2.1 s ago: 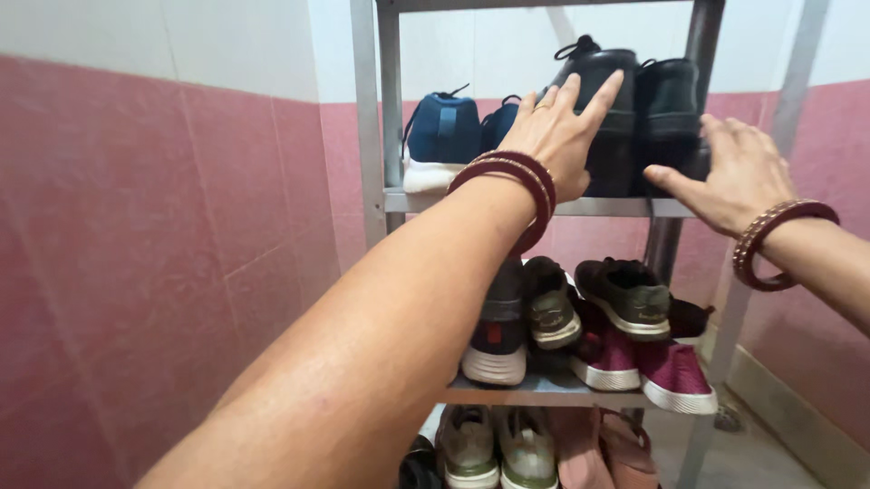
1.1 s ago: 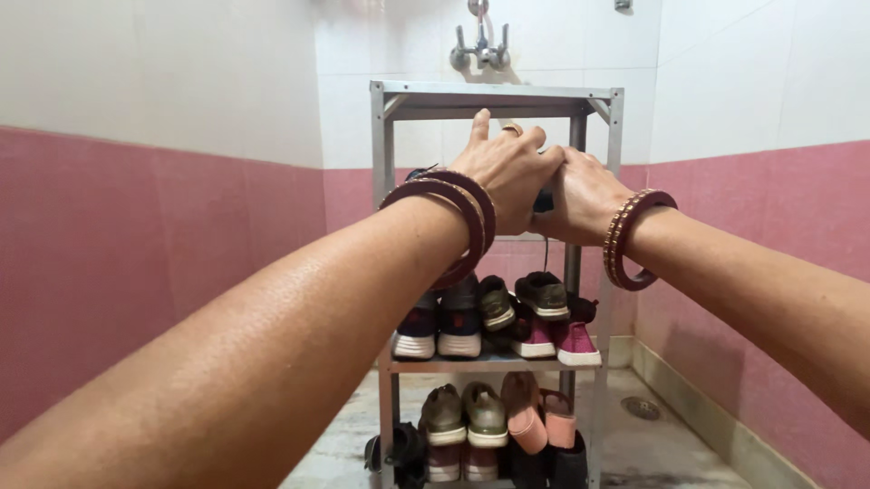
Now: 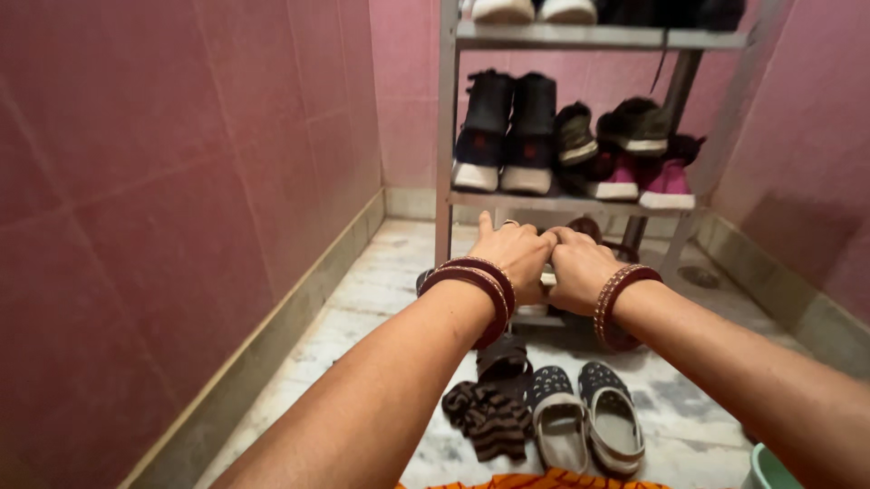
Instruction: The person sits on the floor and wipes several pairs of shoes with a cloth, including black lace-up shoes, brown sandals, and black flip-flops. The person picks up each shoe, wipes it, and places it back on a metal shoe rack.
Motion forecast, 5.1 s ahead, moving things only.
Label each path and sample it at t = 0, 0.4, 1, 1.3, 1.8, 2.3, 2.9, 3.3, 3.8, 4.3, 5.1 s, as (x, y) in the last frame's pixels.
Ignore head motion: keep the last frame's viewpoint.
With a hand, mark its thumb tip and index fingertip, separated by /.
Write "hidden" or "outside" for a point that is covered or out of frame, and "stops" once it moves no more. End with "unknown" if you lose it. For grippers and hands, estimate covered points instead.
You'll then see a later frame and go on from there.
brown and black striped cloth: (489, 418) (489, 418) (489, 418) (489, 418) (512, 383) (550, 339) (573, 331) (567, 338) (546, 340) (537, 334) (439, 283)
brown buckled sandal: (503, 363) (503, 363) (503, 363) (503, 363) (503, 363) (503, 363) (506, 341) (493, 357) (481, 381) (481, 361) (386, 311)
left hand: (535, 289)/(543, 246) (507, 328)/(510, 291) (504, 352)/(511, 336) (494, 394)/(497, 384) (527, 364)/(519, 355) (525, 308)/(517, 299) (496, 331)/(496, 329) (476, 344)/(477, 344) (475, 371)/(461, 386) (449, 330)/(462, 364) (337, 287)/(391, 280)
right hand: (546, 292)/(547, 247) (515, 335)/(514, 293) (536, 363)/(519, 338) (541, 384)/(518, 366) (520, 389)/(521, 349) (563, 284)/(575, 278) (582, 286)/(601, 280) (584, 289)/(591, 297) (557, 290)/(564, 293) (548, 286)/(553, 290) (456, 223)/(459, 221)

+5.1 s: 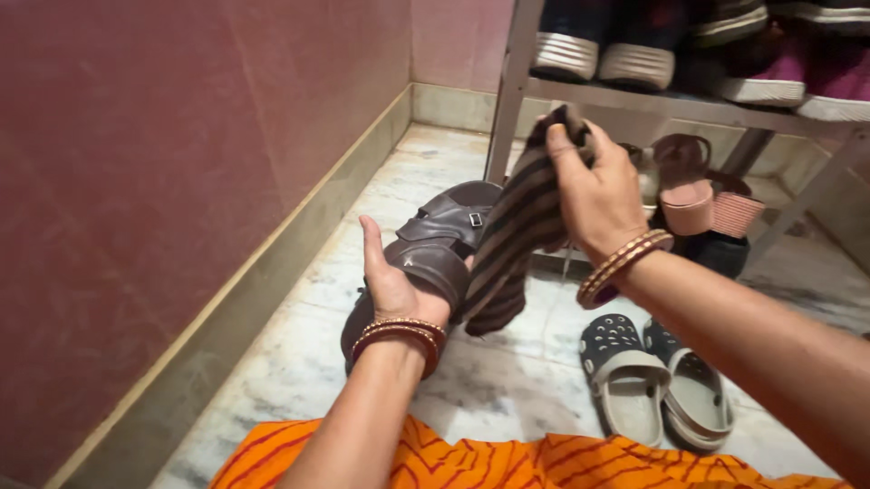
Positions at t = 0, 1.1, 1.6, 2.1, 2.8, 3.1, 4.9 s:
brown and black striped cloth: (519, 224) (505, 298) (449, 241) (505, 287) (442, 233) (502, 291) hidden
brown buckled sandal: (428, 258) (305, 298) (359, 279) (333, 289) (348, 280) (335, 278) (345, 266)
left hand: (356, 217)/(431, 213) (373, 217)/(465, 202) (352, 209)/(423, 209) (376, 201)/(475, 195) (342, 211)/(424, 210) (366, 207)/(456, 197) (358, 187)/(434, 182)
right hand: (552, 129)/(549, 129) (441, 216)/(456, 192) (409, 275)/(412, 237) (452, 196)/(483, 175) (439, 273)/(410, 231) (476, 200)/(463, 170) unknown

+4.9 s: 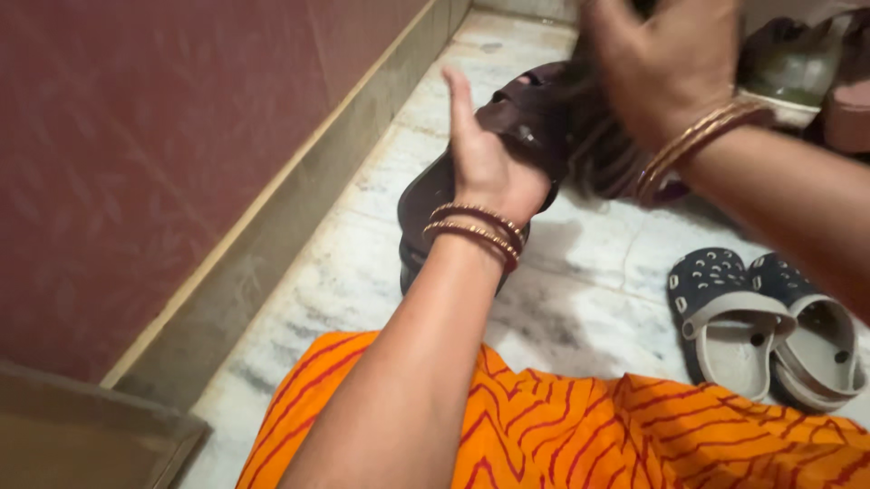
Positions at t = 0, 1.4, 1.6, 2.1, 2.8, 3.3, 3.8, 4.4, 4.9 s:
brown and black striped cloth: hidden (608, 245) (592, 247) (598, 186) (603, 152) (595, 118) (578, 175) (549, 207) (544, 235)
brown buckled sandal: (503, 143) (523, 168) (505, 169) (518, 143) (530, 119) (503, 91) (487, 96) (505, 121) (502, 119)
left hand: (442, 68)/(542, 66) (612, 214)/(616, 191) (607, 200)/(614, 192) (588, 162)/(601, 123) (596, 167)/(581, 160) (545, 94)/(554, 82) (450, 64)/(474, 46) (474, 82)/(517, 59) (458, 88)/(499, 58)

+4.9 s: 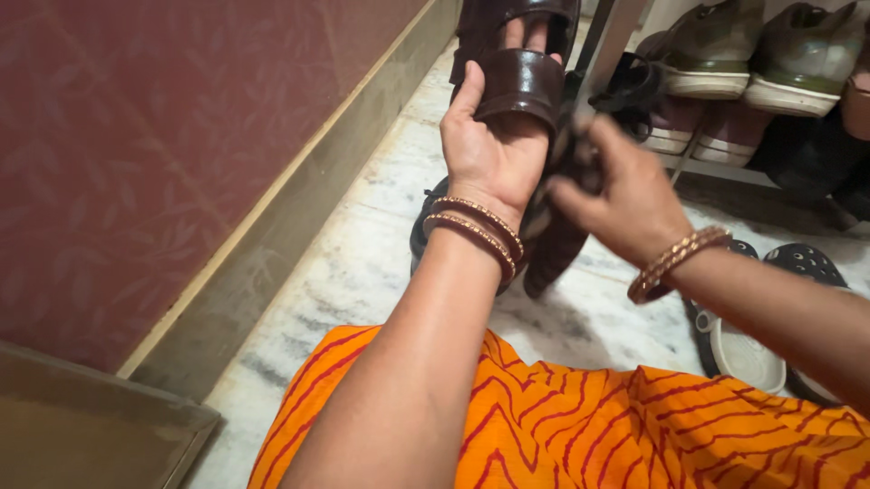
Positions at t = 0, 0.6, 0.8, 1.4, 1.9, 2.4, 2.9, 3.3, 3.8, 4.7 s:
brown and black striped cloth: (561, 211) (619, 158) (602, 163) (566, 250) (689, 67) (615, 216) (729, 229) (799, 197) (807, 188) outside
brown buckled sandal: (517, 92) (547, 98) (545, 99) (532, 95) (581, 101) (581, 138) (619, 221) (584, 250) (609, 254) (609, 254)
left hand: (471, 64)/(512, 31) (493, 65)/(547, 54) (498, 69)/(550, 53) (474, 64)/(529, 46) (521, 28)/(603, 39) (569, 61)/(638, 69) (589, 141)/(624, 179) (575, 183)/(561, 232) (664, 249)/(627, 203) outside
right hand: (556, 183)/(570, 140) (636, 120)/(642, 81) (608, 120)/(619, 79) (574, 245)/(574, 222) (732, 9)/outside (636, 153)/(631, 131) (775, 147)/(765, 121) outside outside outside

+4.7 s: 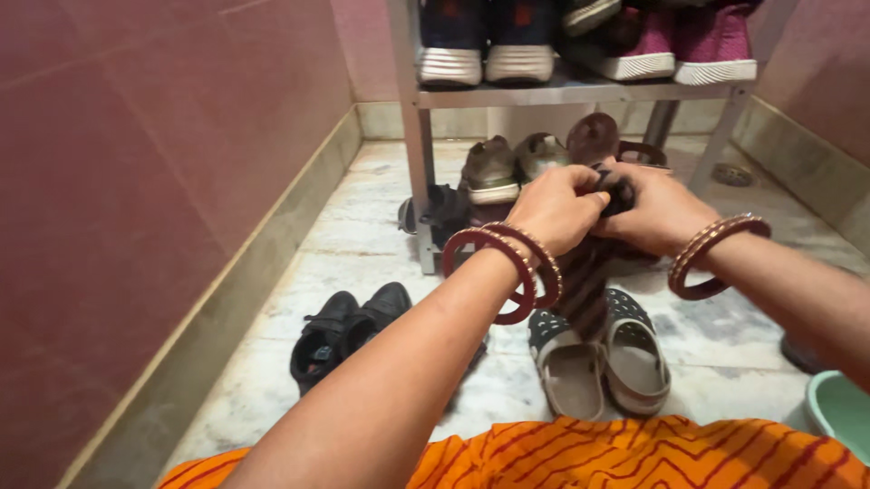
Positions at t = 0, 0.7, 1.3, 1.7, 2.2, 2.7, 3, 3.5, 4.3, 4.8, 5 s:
brown and black striped cloth: (587, 265) (809, 233) (830, 321) (810, 326) (737, 268) (515, 265) (370, 261) (374, 217) (311, 227) (326, 216) (337, 202)
brown buckled sandal: (802, 353) (802, 353) (845, 311) (835, 307) (801, 238) (516, 321) (391, 324) (346, 281) (349, 284) (356, 288) (353, 282)
left hand: (603, 198)/(598, 186) (774, 261)/(797, 218) (787, 297)/(809, 257) (762, 288)/(778, 250) (690, 279)/(660, 252) (523, 269)/(535, 277) (368, 280)/(393, 268) (295, 260)/(350, 259) (340, 262)/(350, 243) (352, 273)/(358, 250) (332, 263)/(339, 246)
right hand: (593, 228)/(593, 180) (825, 221)/(839, 199) (852, 309)/(858, 293) (845, 312)/(847, 290) (759, 243)/(767, 228) (523, 231)/(519, 201) (386, 233)/(376, 207) (387, 173)/(390, 166) (307, 273)/(301, 235) (321, 214)/(330, 184) (336, 213)/(341, 181)

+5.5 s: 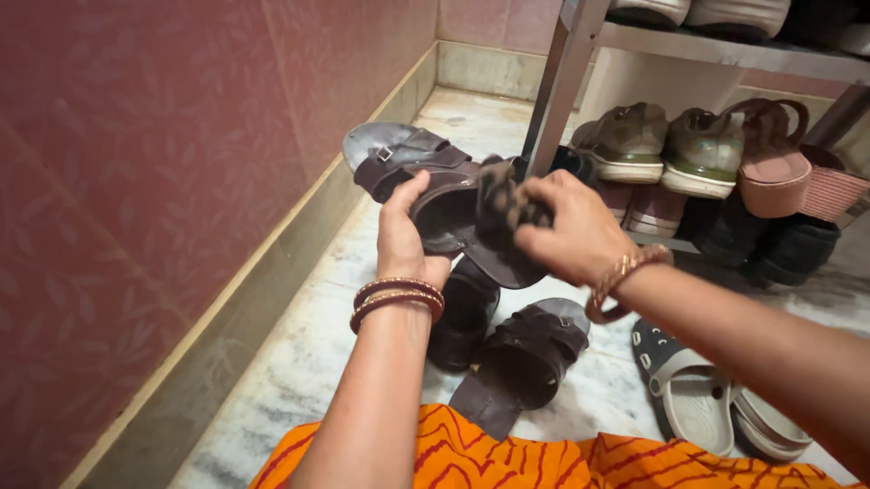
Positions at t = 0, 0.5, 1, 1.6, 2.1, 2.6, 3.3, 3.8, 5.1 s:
brown and black striped cloth: (506, 204) (487, 226) (565, 247) (463, 142) (550, 145) (470, 246) (601, 311) (593, 353) (593, 353)
brown buckled sandal: (442, 201) (449, 193) (448, 196) (510, 251) (529, 233) (414, 194) (411, 210) (487, 225) (572, 221)
left hand: (424, 172)/(441, 169) (445, 181)/(471, 186) (449, 171)/(447, 165) (529, 229)/(524, 195) (530, 244)/(526, 206) (425, 183)/(421, 180) (405, 186)/(398, 180) (472, 184)/(452, 174) (518, 285)/(505, 272)
right hand: (523, 231)/(522, 202) (491, 267)/(489, 239) (579, 225)/(568, 206) (452, 186)/(452, 148) (554, 80)/(580, 68) (483, 254)/(488, 216) (578, 294)/(566, 250) (535, 322)/(517, 238) (589, 277)/(575, 242)

